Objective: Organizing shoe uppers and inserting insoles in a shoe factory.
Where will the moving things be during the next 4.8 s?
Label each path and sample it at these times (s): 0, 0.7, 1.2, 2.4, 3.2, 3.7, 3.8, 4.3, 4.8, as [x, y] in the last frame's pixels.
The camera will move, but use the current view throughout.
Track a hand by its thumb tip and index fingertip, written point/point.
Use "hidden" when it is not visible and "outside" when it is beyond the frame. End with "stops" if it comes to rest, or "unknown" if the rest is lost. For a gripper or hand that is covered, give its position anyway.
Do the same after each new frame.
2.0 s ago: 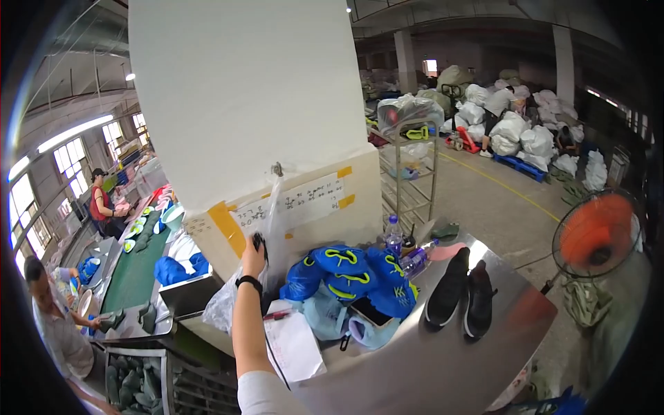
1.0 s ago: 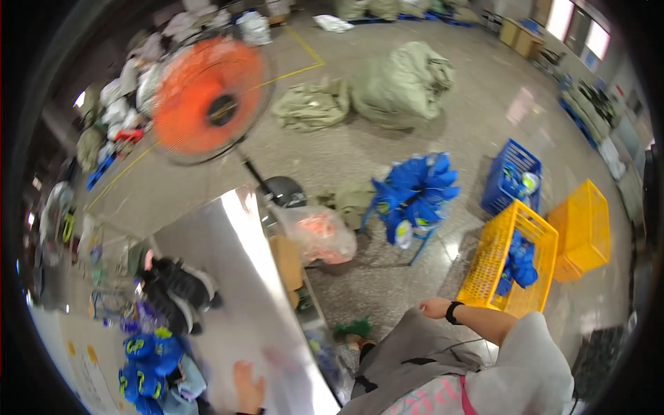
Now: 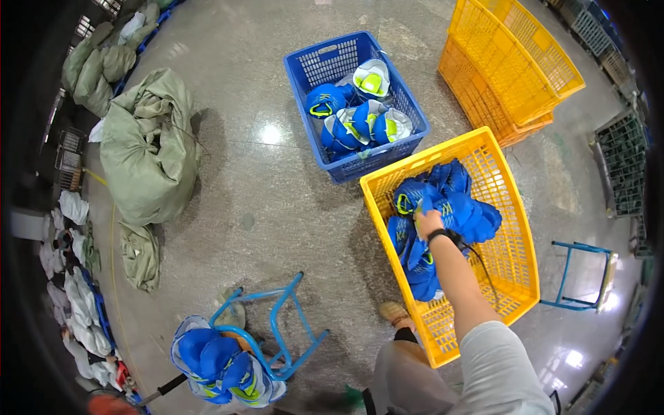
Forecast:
stack of blue shoe uppers: [462, 207] hidden hidden outside hidden outside outside outside outside
stack of blue shoe uppers: [425, 197] hidden hidden outside hidden hidden hidden hidden hidden

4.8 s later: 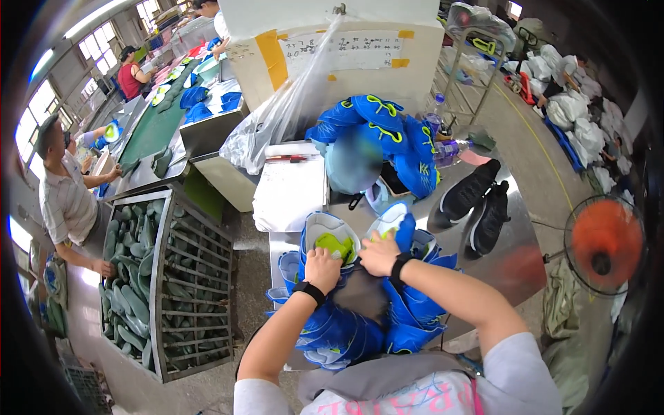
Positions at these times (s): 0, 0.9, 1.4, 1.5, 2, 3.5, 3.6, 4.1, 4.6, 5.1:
stack of blue shoe uppers: [324, 311] [330, 312] [325, 313] [327, 318] [330, 320] [323, 294] [323, 294] [312, 296] [300, 296] [298, 290]
stack of blue shoe uppers: [415, 296] [418, 278] [413, 283] [412, 284] [421, 284] [433, 268] stops
black cord: hidden hidden [372, 247] [368, 254] [413, 219] hidden hidden hidden [371, 346] hidden
left hand: [337, 277]/[337, 262] [351, 273]/[352, 273] [363, 266]/[355, 265] [361, 257]/[355, 258] [333, 222]/[333, 231] [394, 305]/[396, 283] [380, 326]/[384, 305] [341, 357]/[343, 353] [292, 352]/[295, 350] [288, 342]/[284, 336]
right hand: [367, 261]/[367, 260] [366, 271]/[368, 263] [378, 253]/[381, 254] [373, 257]/[371, 251] [414, 206]/[414, 217] [487, 285]/[485, 277] [474, 322]/[469, 318] [399, 375]/[396, 353] [398, 357]/[395, 345] [360, 351]/[364, 332]

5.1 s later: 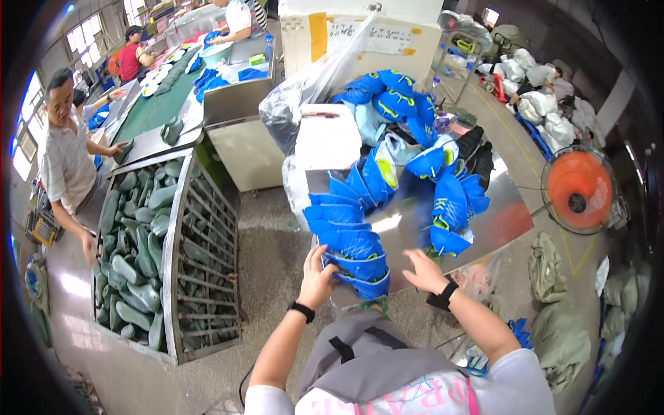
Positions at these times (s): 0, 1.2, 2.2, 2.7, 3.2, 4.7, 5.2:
stack of blue shoe uppers: [344, 221] [298, 201] [194, 63] [247, 85] [249, 90] [239, 76] [239, 76]
left hand: [334, 280]/[334, 270] [250, 255]/[256, 222] [191, 87]/[174, 76] [231, 94]/[223, 84] [238, 81]/[242, 77] [442, 184]/[438, 178] [434, 195]/[436, 192]
right hand: [406, 273]/[407, 255] [294, 215]/[297, 203] [204, 39]/[206, 36] [244, 60]/[246, 59] [241, 57]/[242, 53] [412, 272]/[422, 279] [414, 263]/[410, 267]

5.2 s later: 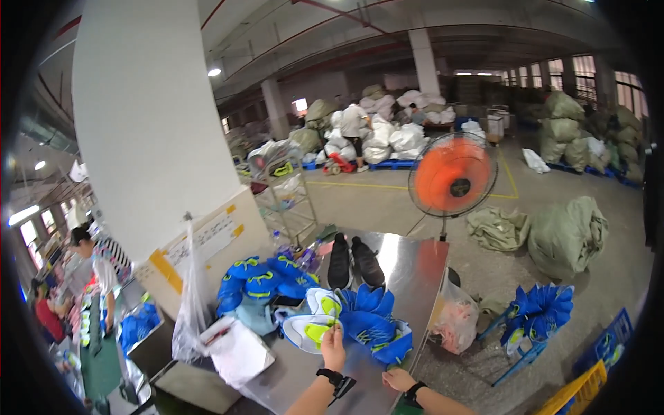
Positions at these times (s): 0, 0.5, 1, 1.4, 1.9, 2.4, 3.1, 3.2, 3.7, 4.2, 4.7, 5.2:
stack of blue shoe uppers: [358, 322] [356, 411] hidden hidden hidden hidden hidden hidden hidden hidden hidden hidden
left hand: [339, 333]/[339, 328] outside unknown
right hand: [382, 377]/[384, 380] [431, 382]/[424, 380] unknown

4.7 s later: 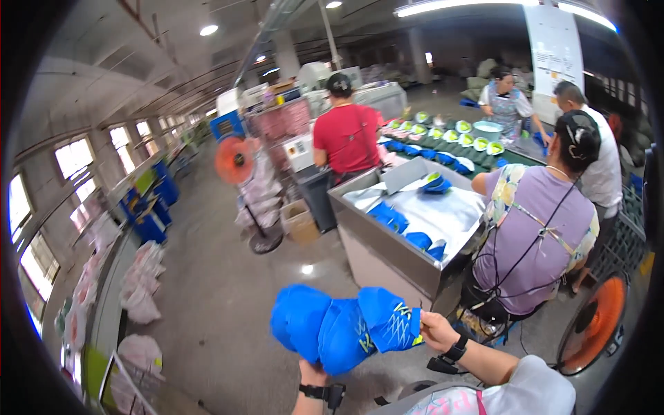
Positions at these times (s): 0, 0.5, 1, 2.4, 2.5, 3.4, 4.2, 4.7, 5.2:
stack of blue shoe uppers: [342, 327] [401, 191] [415, 219] [436, 229] [436, 229] [436, 229] hidden hidden hidden
black cord: [421, 316] [437, 227] [384, 183] outside hidden hidden hidden hidden hidden
left hand: [304, 343]/[316, 333] [368, 190]/[375, 193] [385, 189]/[384, 184] outside outside unknown
right hand: [421, 312]/[410, 318] [439, 229]/[434, 235] [422, 276]/[428, 279] unknown

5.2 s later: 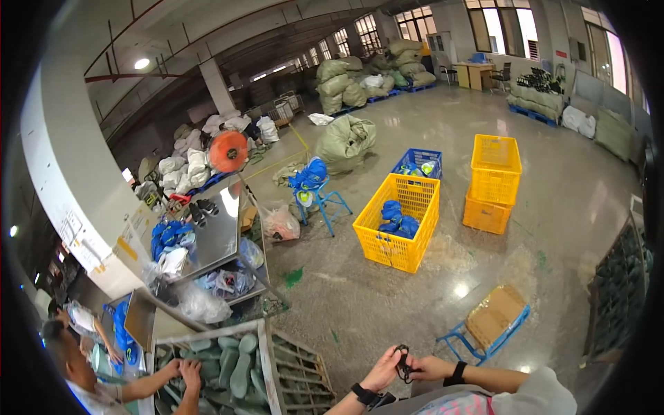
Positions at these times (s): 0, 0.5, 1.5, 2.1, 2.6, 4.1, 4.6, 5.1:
black cord: [403, 364] [356, 296] hidden hidden hidden [246, 243] hidden hidden
tied bundle of blue shoe uppers: [397, 222] [397, 222] [397, 222] [395, 221] [392, 222] [220, 181] [205, 216] [198, 216]
left hand: [397, 352]/[405, 352] [357, 295]/[357, 297] [334, 241]/[332, 246] [326, 259]/[323, 264] [323, 243]/[320, 247] [251, 238]/[249, 244] [222, 246]/[219, 255] [219, 229]/[210, 234]
right hand: [409, 379]/[410, 376] [387, 286]/[386, 288] [401, 243]/[404, 246] [410, 230]/[410, 220] [396, 235]/[397, 232] [246, 163]/[246, 162] [226, 214]/[218, 210] [219, 219]/[205, 215]

